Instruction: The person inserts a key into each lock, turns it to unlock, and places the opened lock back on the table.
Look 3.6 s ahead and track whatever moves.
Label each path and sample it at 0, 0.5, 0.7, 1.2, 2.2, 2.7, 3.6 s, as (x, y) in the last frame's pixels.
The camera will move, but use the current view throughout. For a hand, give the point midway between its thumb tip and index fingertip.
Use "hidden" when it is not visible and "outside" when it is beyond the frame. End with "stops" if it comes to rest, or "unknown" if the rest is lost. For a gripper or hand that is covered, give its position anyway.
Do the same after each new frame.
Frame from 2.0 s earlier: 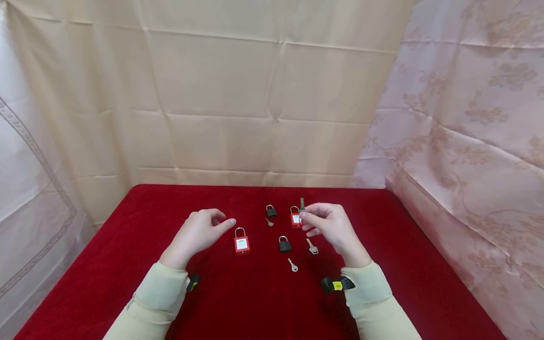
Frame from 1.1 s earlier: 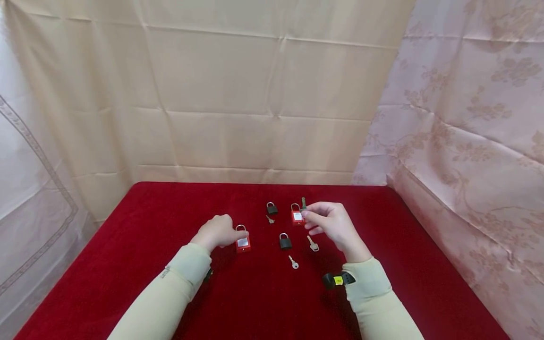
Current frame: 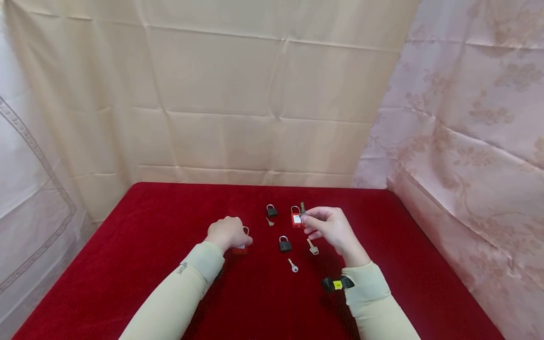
red padlock with white label: (241, 246) (239, 236) (239, 235) (237, 238) (248, 215) (251, 212) (245, 209)
left hand: (246, 242) (242, 234) (240, 234) (239, 238) (247, 212) (249, 207) (242, 205)

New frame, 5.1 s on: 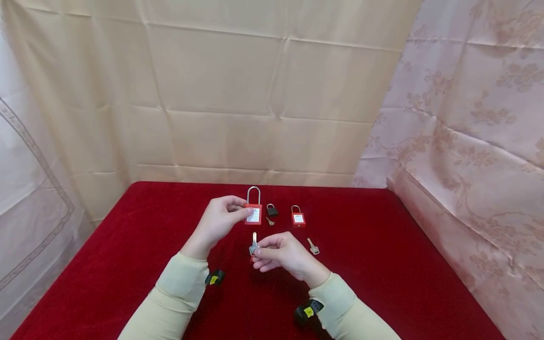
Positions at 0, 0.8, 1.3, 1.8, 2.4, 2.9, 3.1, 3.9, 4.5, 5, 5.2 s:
red padlock with white label: (253, 213) (258, 215) (259, 217) (260, 217) (260, 218) (261, 217) (261, 217) (265, 218) (265, 216) stops
silver key with red ring: (254, 246) (257, 241) (257, 242) (258, 242) (258, 241) (259, 239) (260, 239) (265, 234) (264, 232) stops
left hand: (251, 209) (257, 211) (258, 212) (258, 213) (258, 214) (259, 213) (259, 213) (262, 217) (264, 214) (262, 210) (261, 210)
right hand: (254, 253) (258, 249) (258, 249) (259, 249) (259, 247) (260, 245) (260, 243) (264, 238) (266, 233) stops

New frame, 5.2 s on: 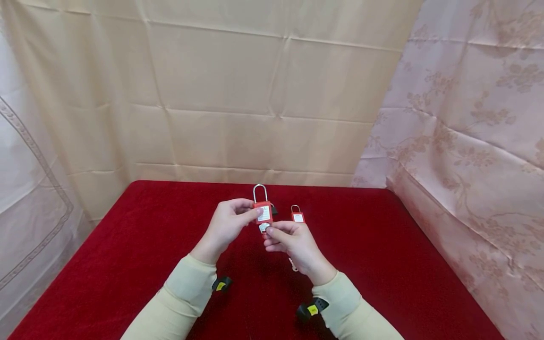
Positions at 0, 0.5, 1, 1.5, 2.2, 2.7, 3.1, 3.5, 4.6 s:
red padlock with white label: (264, 212) (263, 211) (264, 211) (265, 211) (268, 212) (267, 212) (261, 209) (261, 209) (274, 223)
silver key with red ring: (264, 228) (264, 227) (266, 227) (269, 227) (268, 230) (268, 230) (263, 227) (262, 227) (274, 242)
left hand: (262, 209) (261, 208) (262, 207) (264, 207) (266, 209) (265, 208) (260, 205) (258, 205) (273, 220)
right hand: (267, 231) (266, 231) (269, 230) (271, 229) (270, 232) (273, 228) (287, 213) (307, 200) (302, 206)

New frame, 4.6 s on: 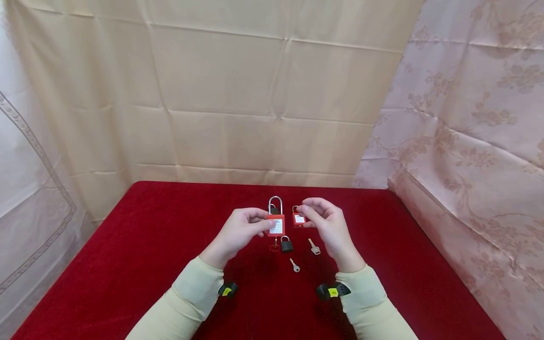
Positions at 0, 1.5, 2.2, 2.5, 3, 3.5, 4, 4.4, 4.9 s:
red padlock with white label: (275, 224) (282, 238) stops
silver key with red ring: (275, 243) (279, 255) stops
left hand: (274, 221) (281, 234) (281, 234) stops
right hand: (303, 206) (290, 218) (290, 219) (290, 218) (292, 217) stops

